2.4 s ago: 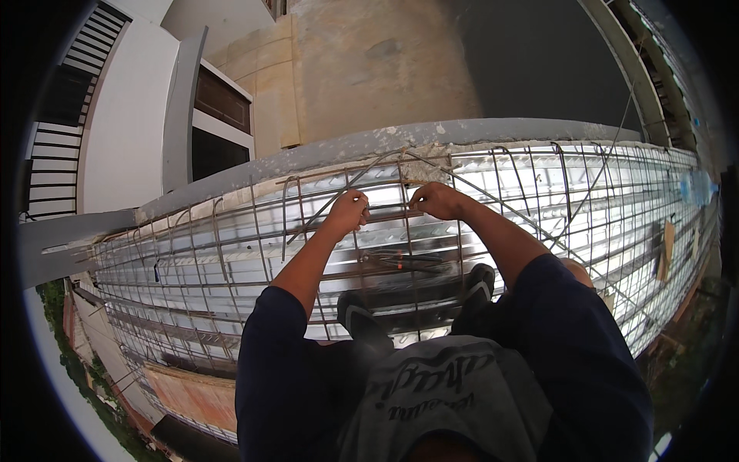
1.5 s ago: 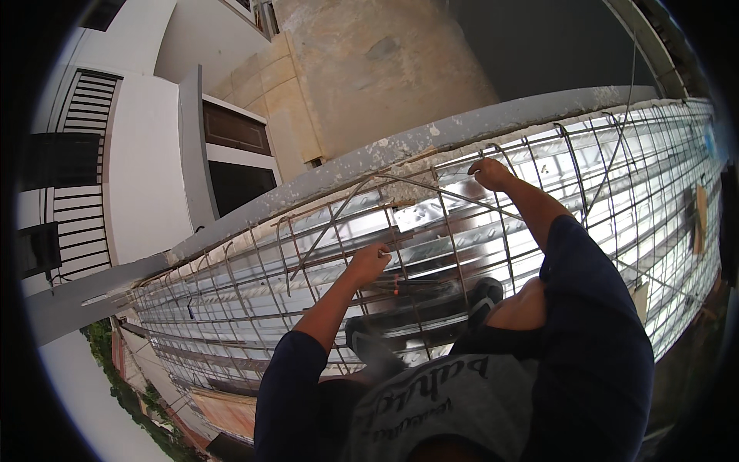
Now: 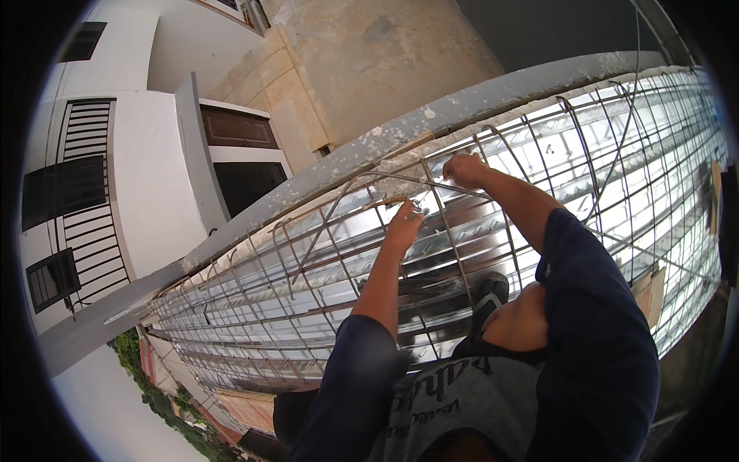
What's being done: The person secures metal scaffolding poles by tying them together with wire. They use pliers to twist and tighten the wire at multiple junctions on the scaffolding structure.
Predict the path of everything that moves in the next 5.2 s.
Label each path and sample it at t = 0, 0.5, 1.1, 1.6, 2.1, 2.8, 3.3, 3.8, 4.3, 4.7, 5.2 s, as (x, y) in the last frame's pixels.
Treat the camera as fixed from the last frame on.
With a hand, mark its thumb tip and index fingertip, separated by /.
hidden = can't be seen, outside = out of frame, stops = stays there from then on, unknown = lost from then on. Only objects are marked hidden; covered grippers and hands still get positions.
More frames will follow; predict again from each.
thin metal tie wire: (443, 177) (446, 135) (426, 165) (431, 173) (435, 148) (465, 165) (437, 163) (428, 177) (432, 187) stops
left hand: (421, 215)/(407, 203) (421, 224)/(412, 216) (429, 213)/(407, 191) (427, 200)/(417, 196) (427, 204)/(409, 192) (423, 209)/(408, 197) (424, 211)/(402, 190) (417, 198)/(418, 202) (428, 195)/(432, 197) (423, 191)/(430, 191) (423, 197)/(427, 198)
right hand: (454, 175)/(449, 178) (456, 136)/(456, 139) (438, 159)/(432, 162) (446, 169)/(437, 169) (452, 149)/(449, 148) (471, 166)/(469, 164) (452, 161)/(443, 162) (442, 172)/(434, 173) (443, 189)/(442, 191) (433, 196)/(439, 193) (435, 180)/(437, 179)

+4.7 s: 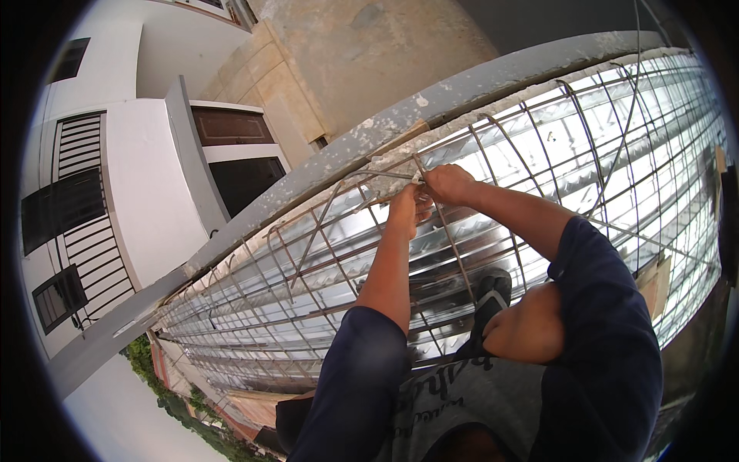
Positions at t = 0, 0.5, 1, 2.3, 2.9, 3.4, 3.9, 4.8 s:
pliers with black and orange handles: hidden hidden hidden (392, 291) (481, 210) (474, 202) (481, 197) (463, 202)
thin metal tie wire: (419, 182) (423, 184) (419, 188) (424, 182) (424, 182) (424, 182) (435, 176) (431, 176)
left hand: (417, 188)/(425, 187) (417, 194)/(422, 195) (424, 194)/(425, 193) (196, 223)/(207, 214) (453, 217)/(441, 198) (449, 202)/(443, 194) (452, 188)/(454, 189) (455, 194)/(454, 194)
right hand: (427, 192)/(434, 188) (429, 175)/(432, 174) (429, 201)/(423, 199) (422, 295)/(427, 287) (495, 226)/(503, 225) (493, 218)/(500, 221) (503, 221)/(509, 219) (474, 221)/(484, 222)

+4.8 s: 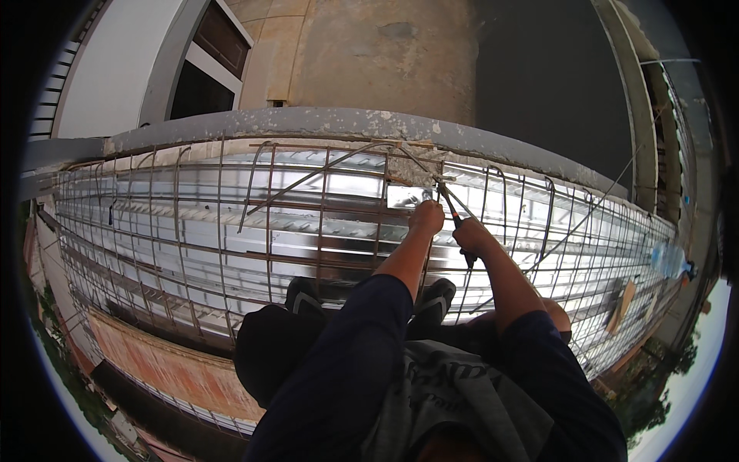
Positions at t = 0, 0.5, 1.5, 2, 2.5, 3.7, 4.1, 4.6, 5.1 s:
left hand: (441, 210)/(436, 210) (461, 214)/(451, 223) (463, 217)/(453, 222) (466, 214)/(461, 223) (465, 205)/(462, 222) (470, 216)/(450, 224) (463, 210)/(459, 222) (476, 216)/(452, 224) (466, 207)/(455, 222)
right hand: (454, 236)/(459, 241) (438, 248)/(444, 243) (450, 253)/(460, 248) (450, 257)/(466, 245) (454, 235)/(446, 241) (436, 256)/(461, 244) (448, 243)/(443, 247) (443, 257)/(460, 244) (446, 248)/(452, 250)

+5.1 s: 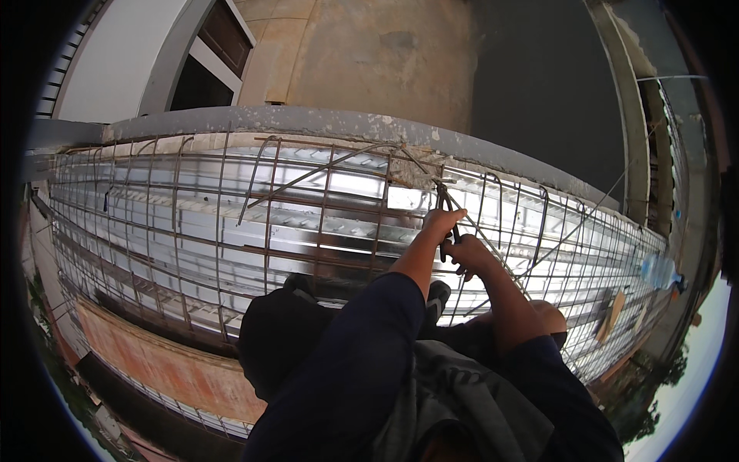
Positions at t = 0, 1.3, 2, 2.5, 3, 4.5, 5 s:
pliers with black and orange handles: (447, 218) (449, 219) (439, 221) (429, 226) (422, 215) (397, 273) (535, 387)
left hand: (465, 211)/(453, 226) (467, 216)/(455, 227) (455, 221)/(438, 226) (437, 219)/(426, 219) (428, 213)/(423, 213) (403, 281)/(407, 270) (336, 388)/(330, 364)
right hand: (445, 249)/(450, 252) (445, 262)/(463, 243) (435, 248)/(433, 252) (433, 257)/(430, 258) (420, 254)/(422, 233) (392, 290)/(403, 278) (526, 401)/(524, 404)

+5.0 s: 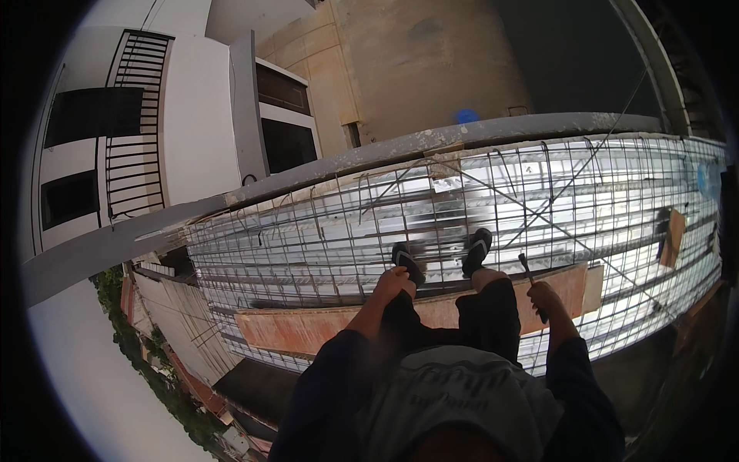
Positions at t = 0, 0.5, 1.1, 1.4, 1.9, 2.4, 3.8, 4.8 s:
pliers with black and orange handles: (533, 284) (548, 344) (510, 367) (488, 386) (455, 395) (436, 405) (554, 377) (679, 312)
left hand: (408, 276)/(407, 269) (375, 327)/(373, 322) (351, 289)/(351, 283) (341, 277)/(343, 269) (335, 272)/(339, 264) (322, 270)/(322, 267) (502, 209)/(493, 210) (650, 178)/(641, 178)
right hand: (527, 293)/(529, 297) (543, 351)/(543, 351) (502, 374)/(499, 378) (480, 389)/(476, 393) (450, 398)/(448, 400) (435, 396)/(437, 398) (549, 380)/(543, 380) (681, 313)/(675, 309)

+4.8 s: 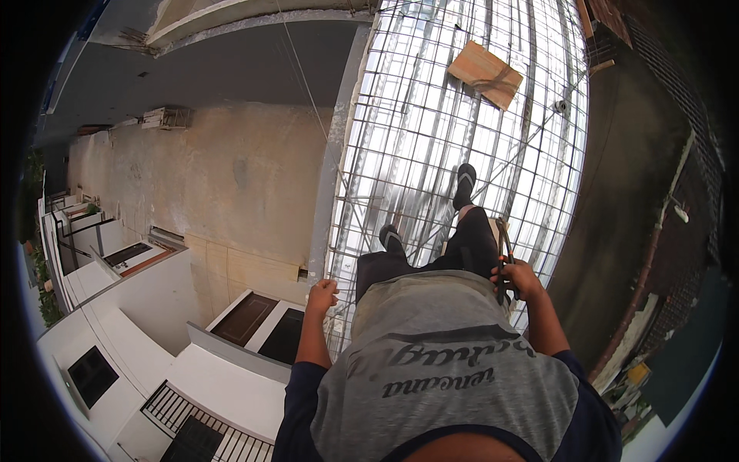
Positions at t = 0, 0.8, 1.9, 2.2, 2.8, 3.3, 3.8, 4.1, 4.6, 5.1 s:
pliers with black and orange handles: (506, 260) (467, 193) (450, 206) (451, 208) (461, 173) (481, 144) (505, 103) (512, 93) (414, 220) hidden
left hand: (334, 282)/(335, 283) (413, 230)/(409, 233) (404, 223)/(405, 226) (411, 219)/(413, 221) (449, 202)/(452, 206) (481, 180)/(475, 187) (503, 125)/(500, 126) (475, 115)/(479, 123) (393, 79)/(389, 86) (433, 97)/(439, 100)
right hand: (503, 268)/(500, 259) (467, 199)/(466, 201) (451, 210)/(451, 213) (449, 214)/(449, 217) (453, 178)/(453, 179) (473, 155)/(468, 155) (500, 113)/(492, 119) (511, 106)/(507, 111) (446, 215)/(434, 199) (443, 126)/(414, 98)

